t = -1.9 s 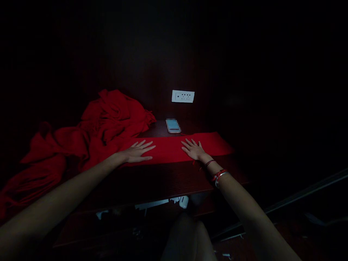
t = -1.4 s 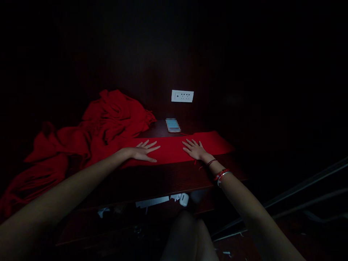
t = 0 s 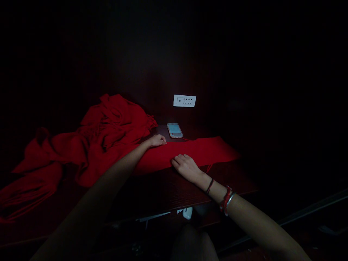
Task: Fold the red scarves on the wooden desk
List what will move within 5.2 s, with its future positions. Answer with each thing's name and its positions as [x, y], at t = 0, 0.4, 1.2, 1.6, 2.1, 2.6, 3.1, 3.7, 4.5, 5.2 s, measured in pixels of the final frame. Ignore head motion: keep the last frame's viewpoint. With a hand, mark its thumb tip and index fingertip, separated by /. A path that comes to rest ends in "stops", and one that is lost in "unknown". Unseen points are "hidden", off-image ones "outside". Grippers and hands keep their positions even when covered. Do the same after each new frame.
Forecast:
long red fringed scarf: [123, 155] [140, 155] [158, 154] [155, 152] [146, 155] [144, 155] [148, 155] [146, 152] [148, 151] [149, 153]
left hand: [166, 144]/[165, 145] [173, 131]/[174, 130] [222, 131]/[224, 132] [216, 137]/[215, 132] [183, 162]/[188, 158] [173, 152]/[181, 148] [183, 164]/[191, 160] [176, 156]/[177, 157] [168, 164]/[178, 162] [206, 148]/[206, 141]
right hand: [175, 164]/[173, 164] [187, 157]/[179, 149] [242, 150]/[234, 148] [240, 155]/[233, 155] [234, 156]/[229, 154] [226, 154]/[224, 153] [228, 155]/[224, 153] [226, 156]/[225, 156] [228, 161]/[225, 158] [230, 160]/[226, 160]

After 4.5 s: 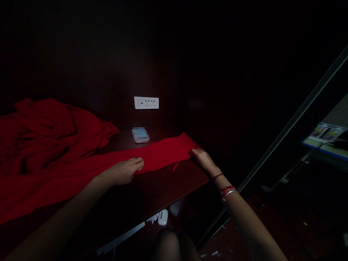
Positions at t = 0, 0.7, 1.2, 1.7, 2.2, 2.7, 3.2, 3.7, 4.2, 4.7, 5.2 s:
long red fringed scarf: [102, 165] [105, 166] [110, 165] [108, 167] [110, 165] [113, 165] [120, 162] [121, 161] [122, 160] [123, 161] [110, 165]
left hand: [131, 173]/[143, 168] [170, 148]/[171, 140] [173, 148]/[173, 141] [163, 161]/[174, 157] [166, 163]/[169, 162] [185, 140]/[186, 138] [182, 135]/[182, 136] [183, 137]/[180, 137] [180, 131]/[180, 133] [184, 135]/[184, 131] [155, 164]/[155, 152]
right hand: [193, 155]/[189, 154] [194, 154]/[191, 155] [196, 155]/[192, 156] [180, 138]/[178, 133] [183, 137]/[182, 137] [193, 149]/[192, 148] [191, 154]/[189, 153] [192, 152]/[189, 152] [203, 148]/[198, 146] [194, 148]/[191, 146] [181, 152]/[178, 146]

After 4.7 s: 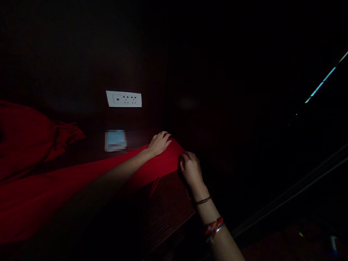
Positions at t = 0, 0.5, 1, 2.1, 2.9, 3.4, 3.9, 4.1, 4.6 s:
long red fringed scarf: [75, 183] [47, 195] [23, 201] [27, 203] [31, 203] [31, 205] [23, 210] [22, 209] [29, 203]
left hand: [171, 141]/[171, 136] [127, 183]/[130, 166] [107, 180]/[105, 161] [46, 209]/[54, 196] [39, 227]/[54, 206] [55, 218]/[60, 187] [32, 240]/[46, 188] [38, 228]/[50, 185] [92, 193]/[94, 170]
right hand: [182, 159]/[179, 155] [164, 165]/[162, 156] [142, 161]/[143, 150] [118, 166]/[117, 162] [127, 159]/[129, 157] [114, 182]/[122, 162] [113, 187]/[116, 158] [112, 177]/[115, 157] [108, 183]/[116, 163]

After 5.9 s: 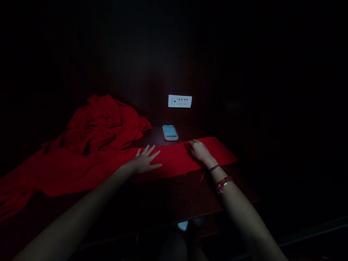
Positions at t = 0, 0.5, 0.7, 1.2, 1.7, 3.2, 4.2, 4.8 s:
right hand: [190, 147]/[186, 144] [188, 143]/[188, 144] [188, 144]/[188, 145] [189, 140]/[187, 140] [184, 147]/[184, 143] [192, 149]/[189, 144] [179, 158]/[177, 148] [169, 168]/[168, 156]

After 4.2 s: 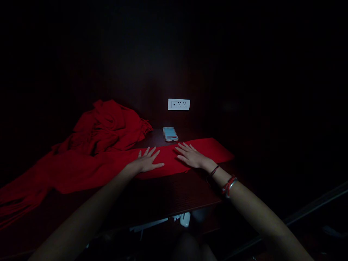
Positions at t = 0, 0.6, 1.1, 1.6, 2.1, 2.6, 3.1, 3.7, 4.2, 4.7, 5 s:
left hand: [164, 165]/[160, 151] [155, 174]/[157, 166] [146, 171]/[153, 170] [155, 168]/[153, 167] [155, 170]/[155, 170] [157, 171]/[154, 172] [146, 175]/[153, 176] [156, 173]/[161, 174] [156, 173]/[161, 162] [158, 176]/[155, 159] [159, 176]/[155, 158]
right hand: [180, 157]/[178, 148] [171, 166]/[170, 156] [167, 175]/[162, 169] [166, 166]/[166, 166] [166, 169]/[165, 168] [165, 172]/[165, 171] [172, 172]/[170, 173] [182, 172]/[180, 170] [179, 180]/[177, 166] [177, 163]/[175, 155] [181, 149]/[180, 142]

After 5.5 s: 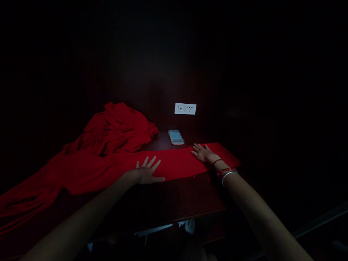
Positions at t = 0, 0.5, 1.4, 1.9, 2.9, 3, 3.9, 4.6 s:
left hand: [165, 180]/[160, 161] [158, 166]/[149, 154] [158, 166]/[149, 154] unknown
right hand: [190, 153]/[190, 147] [180, 158]/[182, 151] [183, 160]/[184, 153] [190, 171]/[189, 161] [164, 173]/[162, 172] [164, 171]/[163, 171] [167, 169]/[167, 170] [169, 167]/[168, 168]

